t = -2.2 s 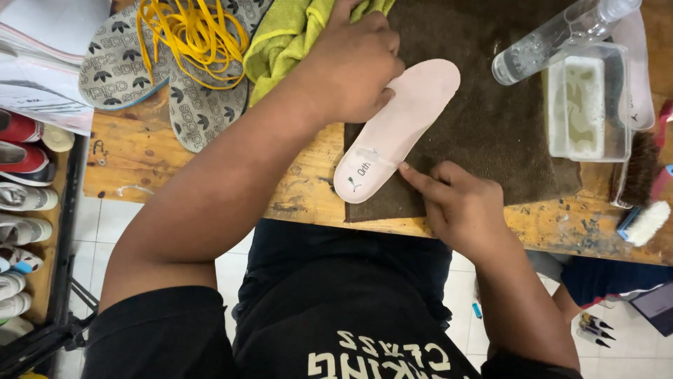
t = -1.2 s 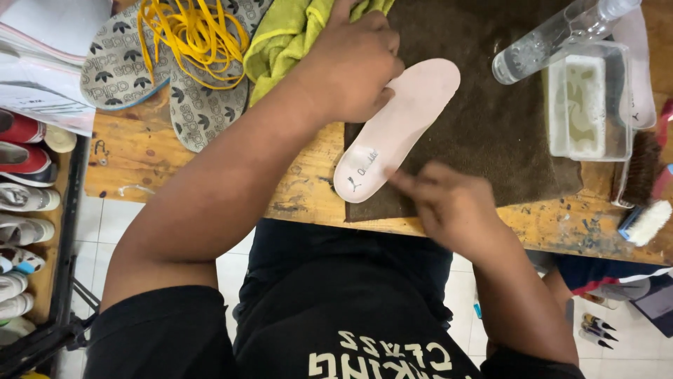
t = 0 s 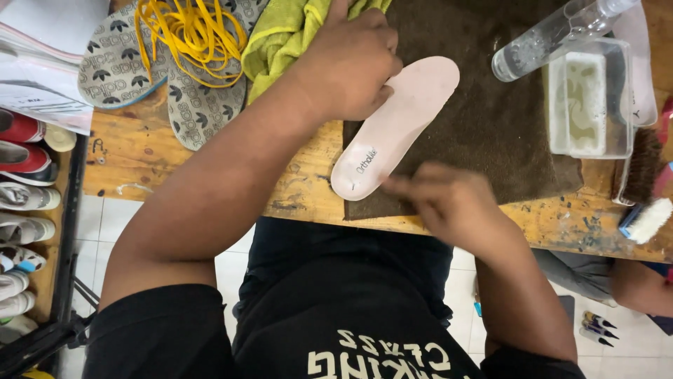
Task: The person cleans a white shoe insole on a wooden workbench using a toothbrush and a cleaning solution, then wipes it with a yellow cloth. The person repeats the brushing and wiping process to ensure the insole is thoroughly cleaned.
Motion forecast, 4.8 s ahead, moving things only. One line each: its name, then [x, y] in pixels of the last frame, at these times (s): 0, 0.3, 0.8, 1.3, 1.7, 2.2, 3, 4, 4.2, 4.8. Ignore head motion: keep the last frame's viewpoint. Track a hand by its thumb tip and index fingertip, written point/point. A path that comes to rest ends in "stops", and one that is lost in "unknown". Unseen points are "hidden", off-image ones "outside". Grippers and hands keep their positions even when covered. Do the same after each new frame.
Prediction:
clear-handled toothbrush: [391, 184] [386, 188] [404, 164] [620, 150] [608, 151] [624, 139] [407, 186] [385, 193] [386, 191] [399, 170]
right hand: [423, 192]/[381, 179] [421, 200]/[378, 183] [430, 179]/[403, 163] [629, 171]/[629, 140] [616, 172]/[605, 142] [630, 169]/[624, 135] [436, 202]/[410, 182] [415, 205]/[383, 191] [416, 201]/[383, 187] [432, 187]/[393, 163]

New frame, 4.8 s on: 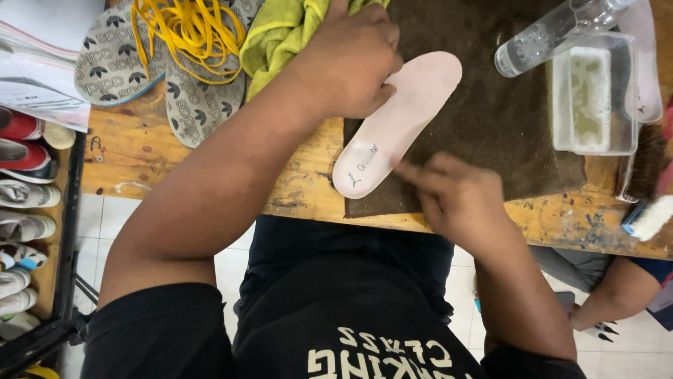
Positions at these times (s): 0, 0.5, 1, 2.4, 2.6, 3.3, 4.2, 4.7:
clear-handled toothbrush: [401, 167] [389, 184] [384, 185] [499, 116] [512, 117] [491, 126] [493, 133] [493, 133]
yellow cloth: [287, 33] [287, 33] [287, 33] [285, 24] [317, 28] [388, 51] [392, 164] [371, 162]
left hand: [387, 91]/[378, 75] [388, 90]/[377, 76] [388, 92]/[378, 74] [395, 66]/[389, 38] [372, 41]/outside [397, 44]/outside [386, 103]/[390, 30] [389, 107]/[384, 20]
right hand: [434, 184]/[395, 160] [423, 194]/[385, 181] [414, 194]/[378, 180] [516, 143]/[514, 112] [527, 153]/[525, 116] [503, 159]/[528, 136] [379, 163]/[379, 122] [373, 168]/[353, 145]

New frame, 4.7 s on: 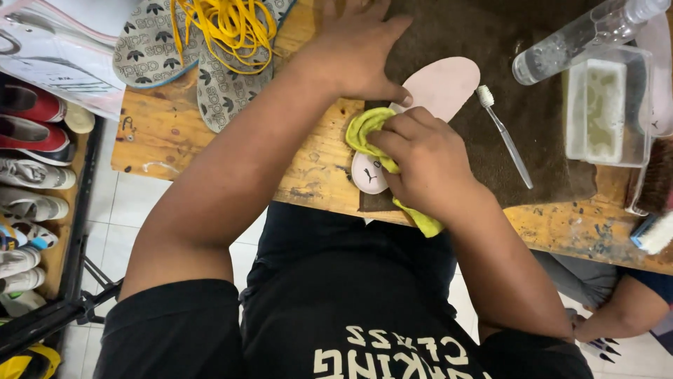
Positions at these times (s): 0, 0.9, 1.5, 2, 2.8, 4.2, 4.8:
pale pink Ortholite insole: [415, 118] [414, 120] [415, 121] [416, 118] [416, 124] outside outside
yellow cloth: [387, 158] [381, 190] [405, 203] [392, 172] [439, 187] [476, 143] [470, 141]
left hand: [407, 105]/[408, 22] [408, 108]/[408, 22] [408, 108]/[411, 18] [411, 104]/[411, 17] [417, 104]/[418, 45] outside outside
right hand: [389, 163]/[372, 139] [381, 205]/[371, 192] [405, 210]/[398, 206] [388, 181]/[374, 162] [443, 189]/[427, 174] [487, 111]/[496, 87] [481, 115]/[491, 89]

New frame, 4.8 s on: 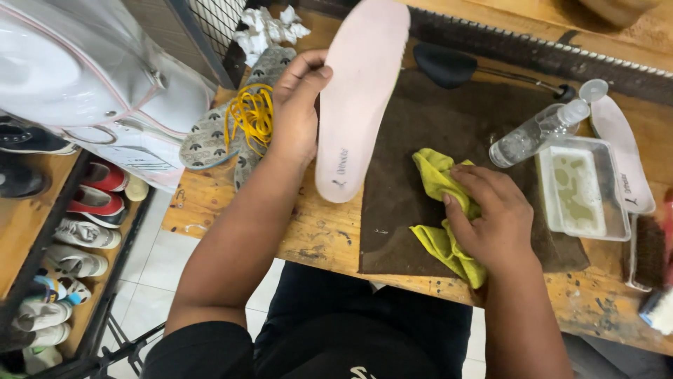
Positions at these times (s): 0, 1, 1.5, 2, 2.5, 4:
pale pink Ortholite insole: [355, 99] [289, 67] [304, 74] [312, 80] [321, 88] [336, 94]
left hand: [327, 74]/[334, 60] [241, 60]/[248, 45] [257, 68]/[265, 53] [269, 71]/[275, 54] [280, 74]/[287, 56] [300, 78]/[307, 62]

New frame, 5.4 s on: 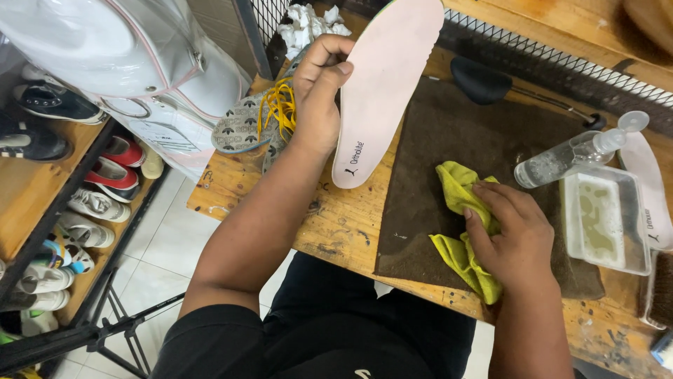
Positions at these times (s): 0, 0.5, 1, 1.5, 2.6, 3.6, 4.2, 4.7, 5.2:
pale pink Ortholite insole: [380, 91] [399, 128] [392, 119] [385, 123] [387, 108] stops
yellow cloth: [464, 228] [463, 228] [466, 228] [468, 229] [467, 227] [495, 228] [499, 229] [496, 232] [483, 225]
pale pink Ortholite insole: [646, 187] [646, 187] [646, 187] [646, 187] [646, 187] [646, 187] [654, 181] [655, 178] outside
left hand: [346, 69]/[356, 56] [387, 93]/[395, 91] [386, 84]/[391, 77] [379, 79]/[377, 54] [387, 141]/[382, 76] [425, 164]/[442, 125] [458, 225]/[487, 189] [456, 250]/[504, 197] [435, 188]/[476, 181]
right hand: [471, 207]/[476, 190] [470, 207]/[477, 189] [472, 210]/[477, 191] [472, 211]/[480, 191] [478, 205]/[478, 188] [635, 202]/[627, 186] [645, 205]/[669, 200] outside outside

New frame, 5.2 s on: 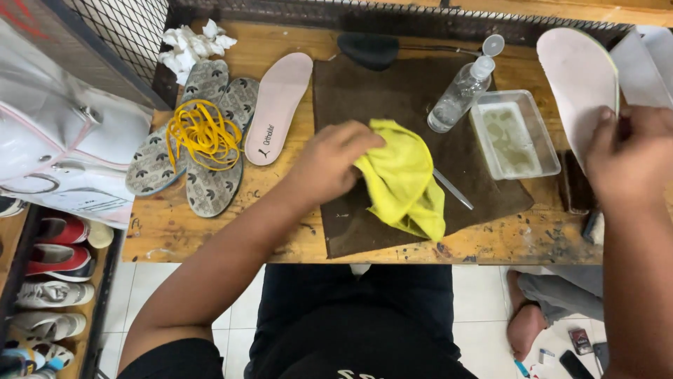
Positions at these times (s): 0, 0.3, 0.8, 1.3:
yellow cloth: [402, 179] [334, 134] [334, 97] [359, 102]
pale pink Ortholite insole: [585, 100] [597, 134] [500, 188] [449, 186]
left hand: [352, 160]/[380, 142] [324, 109]/[304, 78] [293, 62]/[281, 39] [368, 149]/[377, 96]
right hand: [609, 114]/[620, 122] [626, 156]/[631, 155] [528, 212]/[523, 217] [475, 211]/[473, 208]

